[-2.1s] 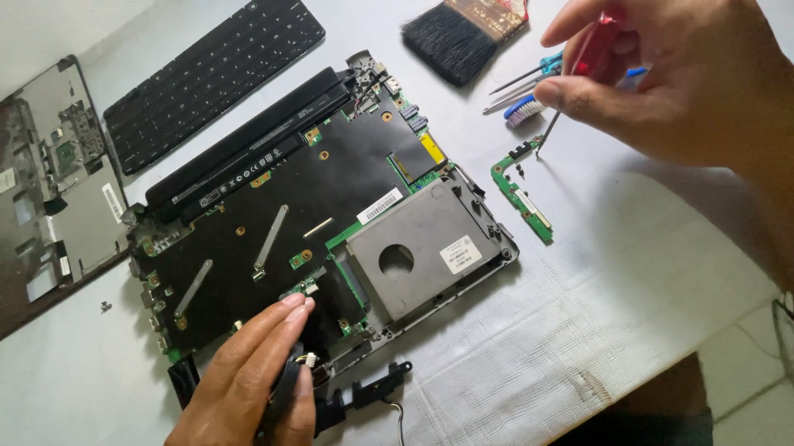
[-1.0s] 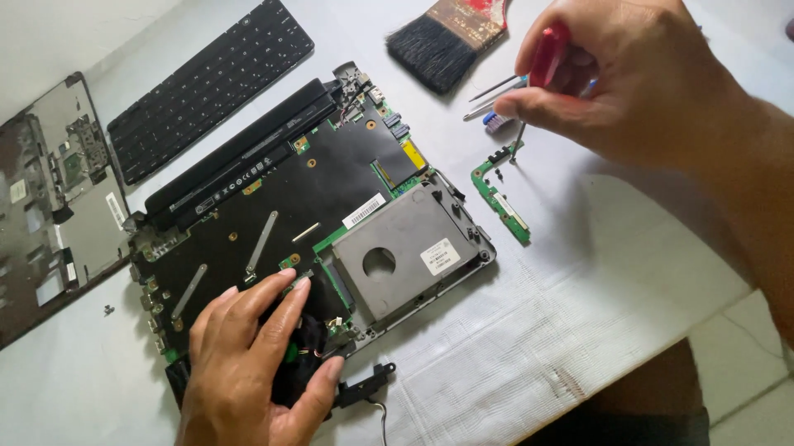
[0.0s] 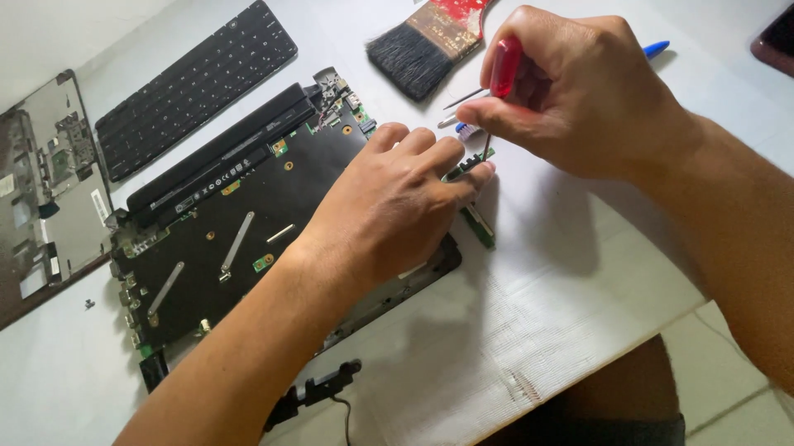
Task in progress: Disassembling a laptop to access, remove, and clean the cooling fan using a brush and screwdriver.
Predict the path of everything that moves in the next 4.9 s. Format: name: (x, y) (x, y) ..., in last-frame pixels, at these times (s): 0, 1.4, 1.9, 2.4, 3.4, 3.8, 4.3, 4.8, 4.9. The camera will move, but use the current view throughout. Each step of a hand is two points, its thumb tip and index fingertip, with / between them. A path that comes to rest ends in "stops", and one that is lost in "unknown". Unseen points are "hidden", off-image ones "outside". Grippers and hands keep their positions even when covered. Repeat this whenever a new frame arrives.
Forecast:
red-handled screwdriver: (501, 87) (517, 65) (535, 45) (546, 33) (560, 29) (561, 32) (564, 32) stops
left hand: (451, 194)/(485, 174) (446, 179)/(465, 166) (469, 154)/(460, 159) (473, 170)/(480, 176) (475, 173)/(487, 174) (478, 170)/(484, 176) (457, 167)/(474, 184) (456, 164)/(466, 180) (463, 166)/(468, 183)
right hand: (462, 114)/(497, 85) (466, 81)/(516, 79) (476, 60)/(519, 67) (494, 41)/(550, 57) (496, 33)/(551, 46) (497, 40)/(551, 48) stops

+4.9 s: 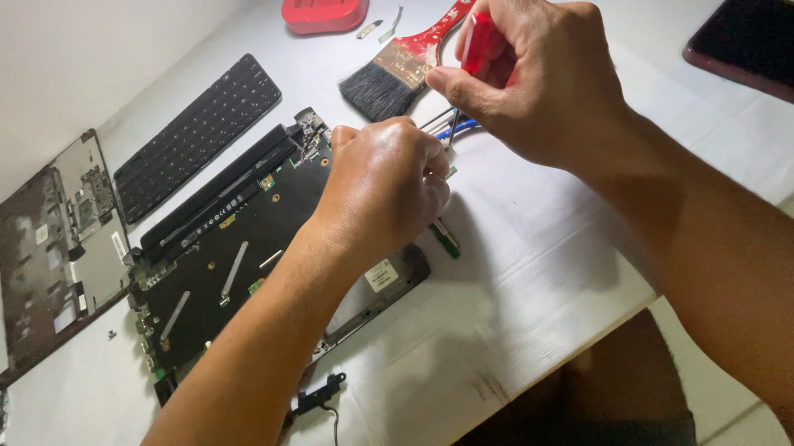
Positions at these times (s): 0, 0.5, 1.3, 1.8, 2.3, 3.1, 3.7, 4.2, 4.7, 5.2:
red-handled screwdriver: (473, 68) (486, 32) (449, 31) (461, 79) (431, 94) (351, 135) stops
black cooling fan: hidden hidden (243, 360) (248, 351) (258, 346) (263, 342) (254, 343) (231, 326) (240, 307) (230, 315)
left hand: (426, 181)/(432, 196) (281, 239)/(286, 234) (228, 348)/(222, 328) (249, 380)/(237, 318) (259, 381)/(243, 310) (275, 380)/(242, 319) (263, 375)/(226, 339) (251, 361)/(184, 296) (264, 343)/(192, 280) (238, 366)/(170, 284)
right hand: (436, 73)/(482, 68) (452, 36)/(466, 32) (451, 29)/(463, 23) (420, 80)/(430, 62) (330, 189)/(327, 172) (268, 333)/(242, 312) (316, 360)/(243, 297) (302, 355)/(211, 275) (278, 327)/(228, 270) (283, 322)/(232, 271)

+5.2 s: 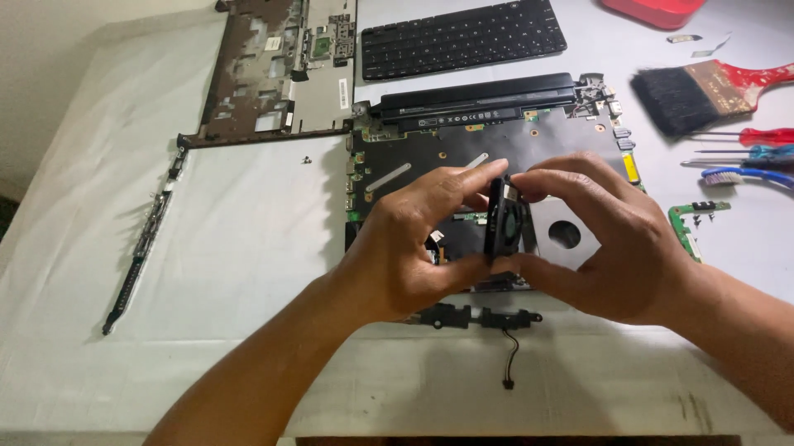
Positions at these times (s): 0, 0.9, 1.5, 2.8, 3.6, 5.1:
black fan cover plate: hidden (523, 231) (523, 226) (505, 211) (515, 231) (516, 235)
left hand: (504, 267)/(503, 165) (515, 243)/(516, 188) (513, 259)/(523, 192) (497, 249)/(496, 169) (511, 270)/(503, 192) (515, 276)/(508, 199)
right hand: (516, 254)/(520, 185) (531, 248)/(516, 176) (533, 254)/(510, 183) (513, 244)/(533, 180) (514, 268)/(521, 205) (515, 265)/(517, 197)

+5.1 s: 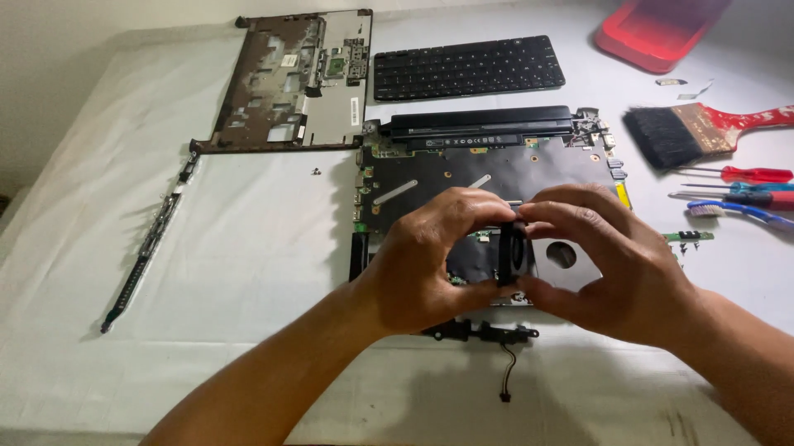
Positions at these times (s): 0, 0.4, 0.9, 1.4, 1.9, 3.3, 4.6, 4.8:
black cooling fan: (510, 253) (514, 255) (515, 259) (513, 271) (511, 274) (505, 277) (498, 240) (486, 239)
black fan cover plate: (520, 253) (523, 255) (522, 259) (521, 271) (518, 275) (514, 278) (578, 214) (568, 229)
left hand: (519, 291)/(514, 218) (518, 289)/(515, 212) (511, 290)/(520, 223) (508, 301)/(512, 238) (507, 306)/(510, 238) (502, 306)/(508, 246) (503, 291)/(502, 208) (492, 287)/(488, 215)
right hand: (517, 282)/(522, 217) (518, 287)/(530, 216) (523, 279)/(526, 227) (516, 289)/(524, 237) (513, 295)/(524, 241) (515, 304)/(521, 243) (582, 252)/(567, 189) (575, 264)/(560, 206)

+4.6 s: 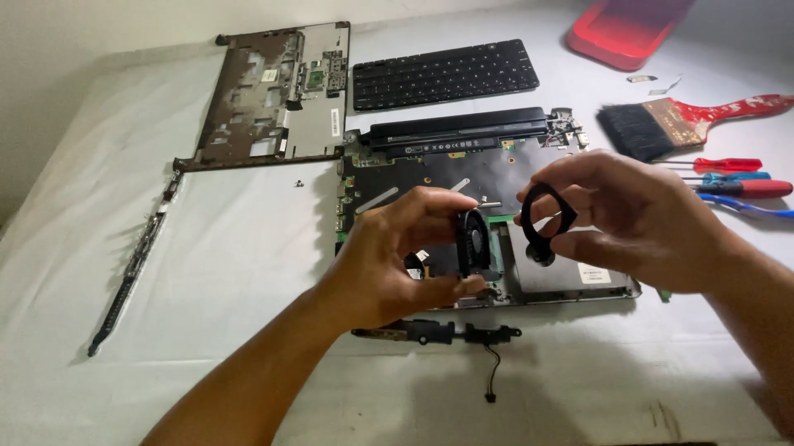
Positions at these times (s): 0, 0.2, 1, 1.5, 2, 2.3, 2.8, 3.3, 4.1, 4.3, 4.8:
black cooling fan: (471, 243) (462, 243) (460, 247) (455, 242) (457, 235) (465, 243) (456, 233) (455, 232) (442, 219) (442, 220) (453, 240)
black fan cover plate: (546, 214) (543, 228) (548, 251) (548, 251) (548, 251) (548, 251) (548, 251) (548, 251) hidden hidden hidden
red-handled paintbrush: (680, 123) (680, 123) (675, 127) (677, 96) (639, 161) (629, 147) (625, 152) (627, 153) (607, 182) (596, 185) (601, 187)
left hand: (479, 293)/(475, 212) (470, 289)/(462, 219) (462, 289)/(456, 219) (462, 285)/(452, 215) (463, 285)/(450, 209) (469, 284)/(455, 217) (462, 276)/(450, 207) (461, 276)/(445, 206) (456, 262)/(426, 192) (455, 263)/(430, 196) (466, 278)/(451, 216)
right hand: (558, 250)/(539, 189) (555, 262)/(537, 206) (655, 105)/(721, 131) (649, 95)/(745, 64) (622, 165)/(640, 112) (628, 158)/(687, 92) (571, 193)/(593, 139) (571, 183)/(599, 125) (578, 196)/(587, 161) (563, 215)/(584, 153) (544, 219)/(566, 161)

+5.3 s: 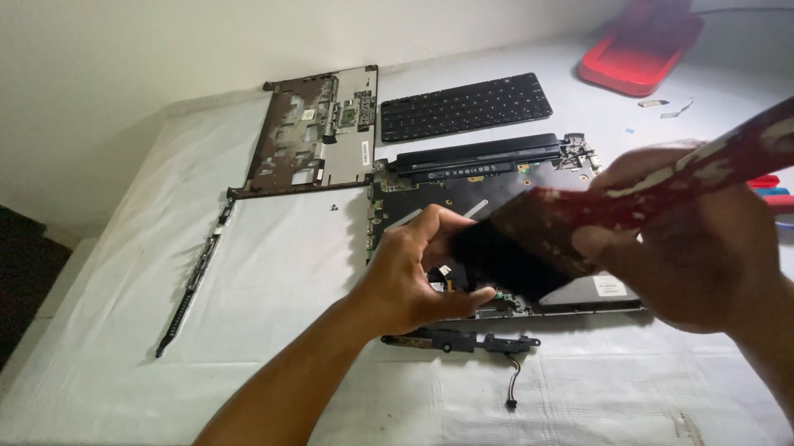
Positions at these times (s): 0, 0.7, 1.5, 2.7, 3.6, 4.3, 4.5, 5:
black cooling fan: (464, 258) (465, 247) (471, 236) (469, 235) (481, 248) (485, 266) (473, 286) (488, 263)
red-handled paintbrush: (595, 217) (589, 229) (601, 248) (607, 216) (602, 220) (605, 227) (602, 227) (630, 191)
left hand: (490, 302)/(474, 241) (481, 280)/(460, 223) (482, 273)/(449, 213) (485, 278)/(449, 213) (488, 287)/(465, 225) (495, 300)/(482, 238) (495, 306)/(473, 238) (492, 301)/(475, 236)
right hand: (580, 233)/(595, 196) (577, 256)/(574, 231) (583, 272)/(582, 249) (591, 227)/(603, 193) (572, 256)/(586, 239) (561, 255)/(560, 224) (585, 238)/(589, 209) (578, 200)/(591, 174)

